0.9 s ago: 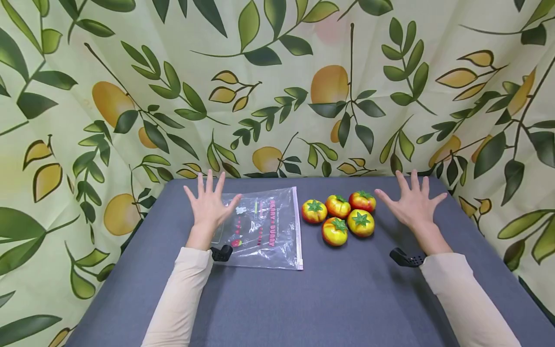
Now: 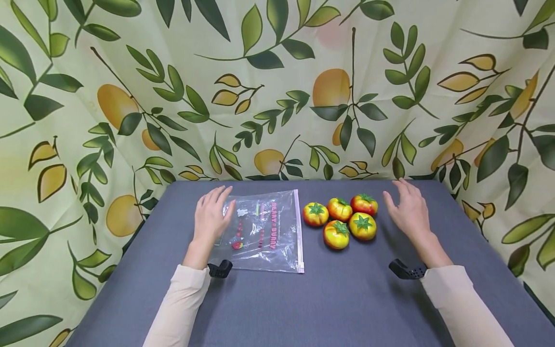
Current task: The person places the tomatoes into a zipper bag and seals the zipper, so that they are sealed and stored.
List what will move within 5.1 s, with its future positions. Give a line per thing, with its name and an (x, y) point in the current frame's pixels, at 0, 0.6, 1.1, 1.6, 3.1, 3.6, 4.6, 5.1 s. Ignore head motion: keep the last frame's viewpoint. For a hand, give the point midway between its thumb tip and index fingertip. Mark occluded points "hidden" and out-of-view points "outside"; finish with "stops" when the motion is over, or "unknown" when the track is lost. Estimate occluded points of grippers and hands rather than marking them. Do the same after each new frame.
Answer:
left hand: (233, 195) (244, 209) (256, 222) (265, 232) (300, 254) stops
right hand: (395, 188) (390, 197) (384, 206) (378, 213) (357, 234) (349, 242) (344, 245) (337, 246)

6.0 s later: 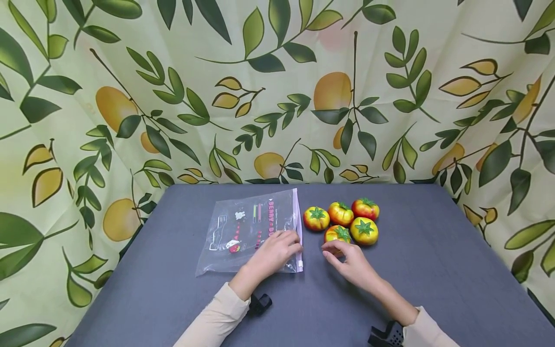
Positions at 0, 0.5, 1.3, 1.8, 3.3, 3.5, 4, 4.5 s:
left hand: (302, 252) (300, 252) (300, 250) (301, 251) (301, 239) (297, 242) (294, 237) (287, 236)
right hand: (326, 255) (317, 255) (306, 247) stops

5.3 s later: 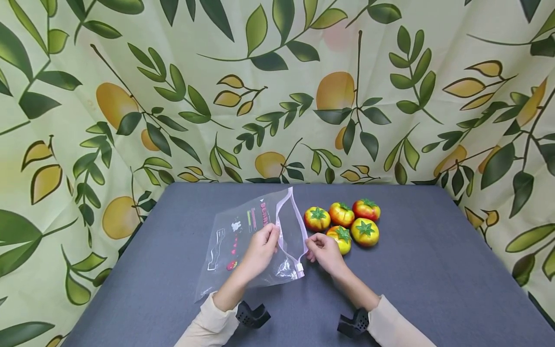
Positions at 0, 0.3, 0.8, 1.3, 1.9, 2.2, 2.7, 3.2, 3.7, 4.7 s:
left hand: (281, 237) (275, 240) (266, 240) (273, 234) stops
right hand: (308, 245) (311, 247) (313, 247) (313, 243) (318, 241) (327, 241) (341, 243) (347, 238) (345, 239) (340, 240)

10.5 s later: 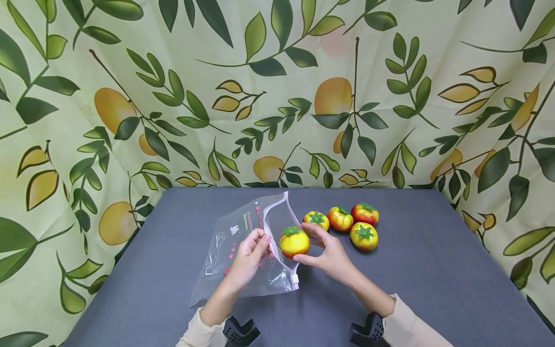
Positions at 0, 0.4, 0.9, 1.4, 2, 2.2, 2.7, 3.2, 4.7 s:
yellow-red tomato: (294, 242) (261, 248) stops
right hand: (301, 243) (300, 244) (303, 248) (305, 250) (315, 247) (321, 245) (332, 240) (341, 236) (371, 232)

